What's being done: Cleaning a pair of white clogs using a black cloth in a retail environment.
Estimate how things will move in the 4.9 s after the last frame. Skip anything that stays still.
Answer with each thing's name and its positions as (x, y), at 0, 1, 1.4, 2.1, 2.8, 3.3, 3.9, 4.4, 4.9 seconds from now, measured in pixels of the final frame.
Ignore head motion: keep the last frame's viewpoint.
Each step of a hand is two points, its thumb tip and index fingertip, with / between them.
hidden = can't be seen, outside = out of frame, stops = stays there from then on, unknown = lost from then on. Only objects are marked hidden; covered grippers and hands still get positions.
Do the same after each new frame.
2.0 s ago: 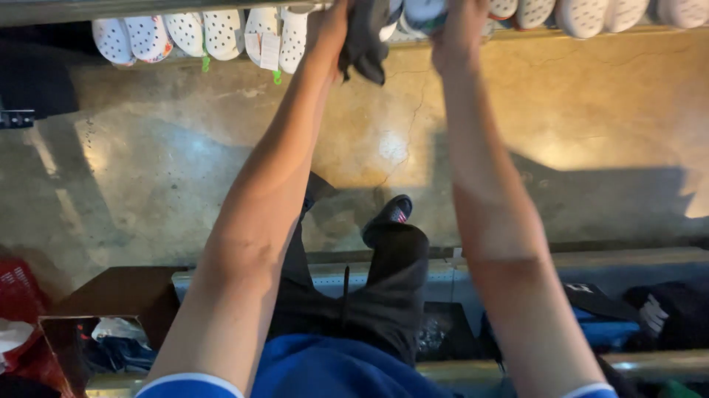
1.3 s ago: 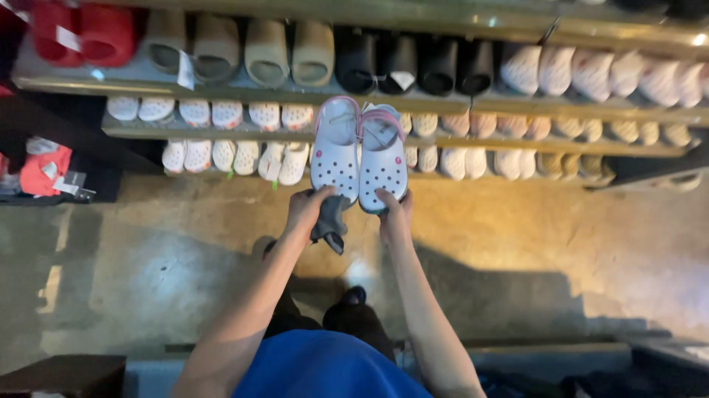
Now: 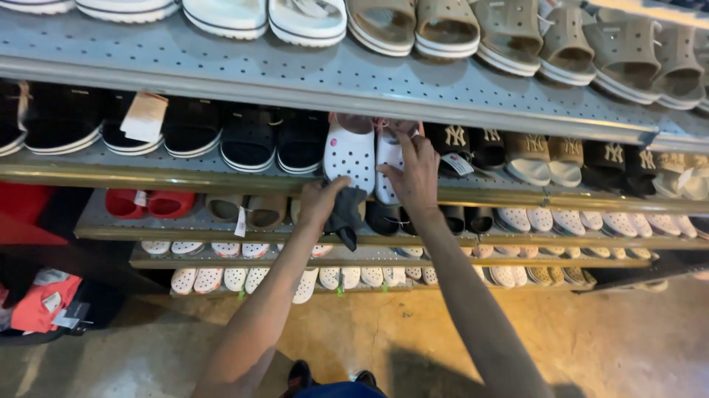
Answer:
white clog with pink strap: (350, 153) (410, 182) (429, 224) (483, 263) (513, 293) (522, 286) (556, 289) (577, 309) (561, 297)
white clog with pink strap: (393, 160) (424, 237) (466, 276) (444, 317) (461, 335) (455, 280) (489, 273) (514, 297) (506, 289)
black cloth: (346, 214) (342, 243) (446, 268) (502, 297) (513, 298) (461, 308) (521, 321) (500, 319) (504, 270)
left hand: (346, 179)/(343, 184) (365, 204)/(355, 201) (434, 266)/(447, 246) (477, 300)/(502, 293) (482, 306)/(505, 294) (543, 340)/(541, 316) (514, 337)/(541, 320) (495, 323)/(522, 311) (490, 293)/(523, 275)
right hand: (378, 167)/(405, 130) (409, 202)/(411, 201) (433, 259)/(430, 252) (460, 293)/(460, 283) (477, 313)/(476, 304) (544, 317)/(517, 293) (563, 316)/(534, 292) (573, 322)/(539, 310) (563, 314)/(534, 293)

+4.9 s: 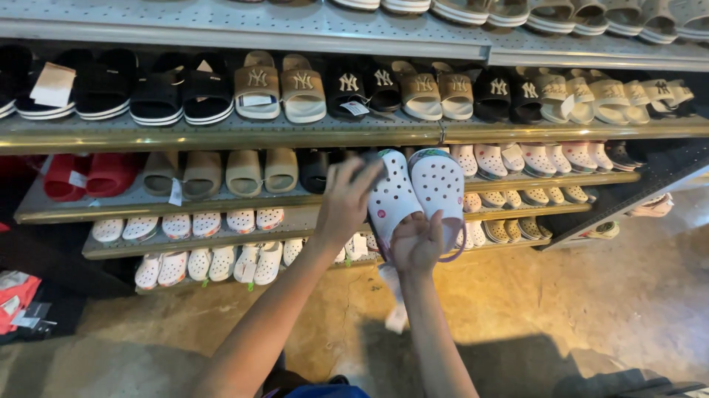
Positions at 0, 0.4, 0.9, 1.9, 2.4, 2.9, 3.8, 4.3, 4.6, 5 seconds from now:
white clog with pink strap: (439, 197) (438, 196) (423, 196) (416, 201) (405, 202) (374, 223) (319, 154) (304, 124) (310, 130) (305, 142)
white clog with pink strap: (393, 199) (392, 196) (377, 213) (388, 231) (388, 247) (381, 271) (364, 161) (347, 122) (350, 135) (343, 128)
black cloth: (371, 170) (369, 201) (360, 164) (350, 191) (357, 201) (385, 187) (294, 147) (297, 131) (278, 90) (307, 84)
left hand: (367, 195)/(384, 170) (367, 214)/(365, 187) (366, 186)/(380, 177) (350, 202)/(353, 181) (356, 211)/(363, 194) (378, 193)/(386, 178) (299, 156)/(290, 121) (290, 141)/(300, 121) (269, 93)/(262, 77) (302, 85)/(297, 84)
right hand: (442, 212)/(417, 199) (411, 212)/(418, 209) (385, 225)/(406, 200) (426, 213)/(419, 203) (423, 212)/(407, 208) (374, 234)/(379, 232) (329, 186)/(333, 168) (324, 147)/(320, 127) (323, 149)/(320, 134) (318, 148)/(318, 141)

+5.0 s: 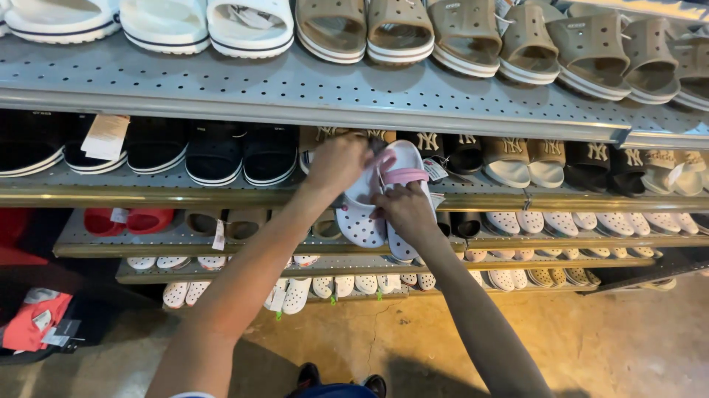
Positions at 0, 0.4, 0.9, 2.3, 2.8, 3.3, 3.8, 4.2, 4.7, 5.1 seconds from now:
white clog with pink strap: (361, 205) (360, 196) (360, 202) (363, 203) (355, 195) (363, 196) (370, 198) (399, 223) (440, 247) (443, 319)
white clog with pink strap: (405, 193) (405, 196) (407, 197) (406, 198) (405, 199) (410, 201) (418, 205) (437, 194) (480, 217) (454, 263)
black cloth: (373, 147) (372, 171) (395, 169) (388, 169) (364, 174) (377, 202) (381, 208) (369, 181) (405, 262) (429, 258)
left hand: (368, 148)/(362, 145) (361, 166)/(361, 164) (399, 172)/(397, 161) (389, 168)/(381, 155) (363, 190)/(350, 179) (363, 221)/(359, 207) (366, 230)/(366, 209) (366, 181)/(357, 149) (393, 280)/(409, 265) (421, 271)/(433, 249)
right hand: (375, 213)/(376, 204) (375, 212)/(376, 204) (376, 217)/(373, 209) (377, 220)/(381, 206) (384, 200)/(398, 185) (392, 186)/(394, 176) (380, 179)/(405, 186) (407, 203)/(426, 202) (461, 227)/(479, 235) (455, 269)/(467, 268)

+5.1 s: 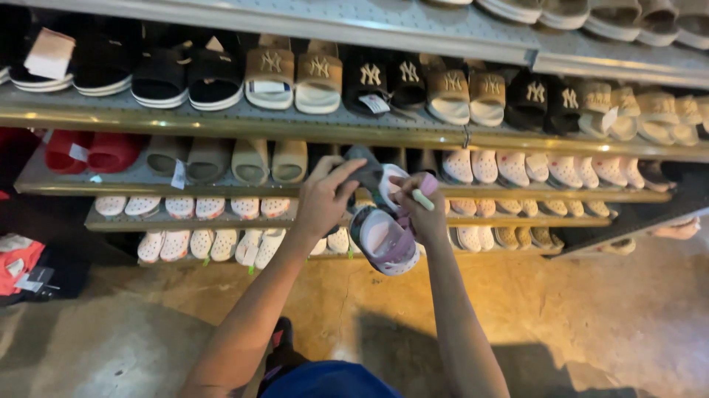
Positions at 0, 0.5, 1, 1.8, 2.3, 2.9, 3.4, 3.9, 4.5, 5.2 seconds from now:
white clog with pink strap: (384, 240) (388, 266) (390, 273) (406, 288) (400, 293) (404, 296) (408, 307) (410, 304) (404, 314) (397, 324)
white clog with pink strap: (395, 188) (411, 207) (401, 219) (400, 238) (378, 254) (402, 233) (416, 237) (440, 224) (423, 226) (411, 235)
black cloth: (362, 171) (329, 240) (348, 260) (407, 177) (423, 186) (408, 219) (417, 246) (378, 232) (395, 233) (416, 197)
left hand: (357, 186)/(365, 161) (371, 201)/(359, 199) (368, 233)/(360, 219) (399, 193)/(400, 174) (409, 209)/(421, 191) (395, 240)/(406, 215) (390, 253)/(406, 236) (372, 247)/(377, 225) (400, 224)/(408, 199) (412, 213)/(421, 195)
right hand: (397, 194)/(406, 192) (388, 232)/(393, 231) (401, 253)/(421, 220) (433, 212)/(409, 203) (405, 216)/(395, 205) (441, 208)/(423, 195) (442, 233)/(411, 215) (478, 231)/(440, 189) (463, 232)/(421, 198) (459, 227)/(416, 196)

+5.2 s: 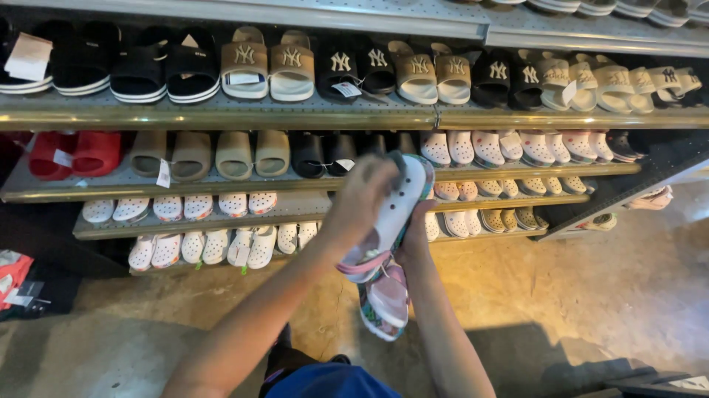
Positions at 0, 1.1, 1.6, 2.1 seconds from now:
white clog with pink strap: (391, 216) (395, 213) (390, 207) (382, 230)
black cloth: (388, 172) (393, 157) (386, 150) (402, 179)
left hand: (386, 189)/(392, 169) (387, 186)/(397, 163) (385, 185)/(395, 157) (382, 216)/(406, 203)
right hand: (435, 202)/(394, 178) (450, 192)/(410, 170) (440, 182)/(396, 168) (442, 186)/(399, 170)

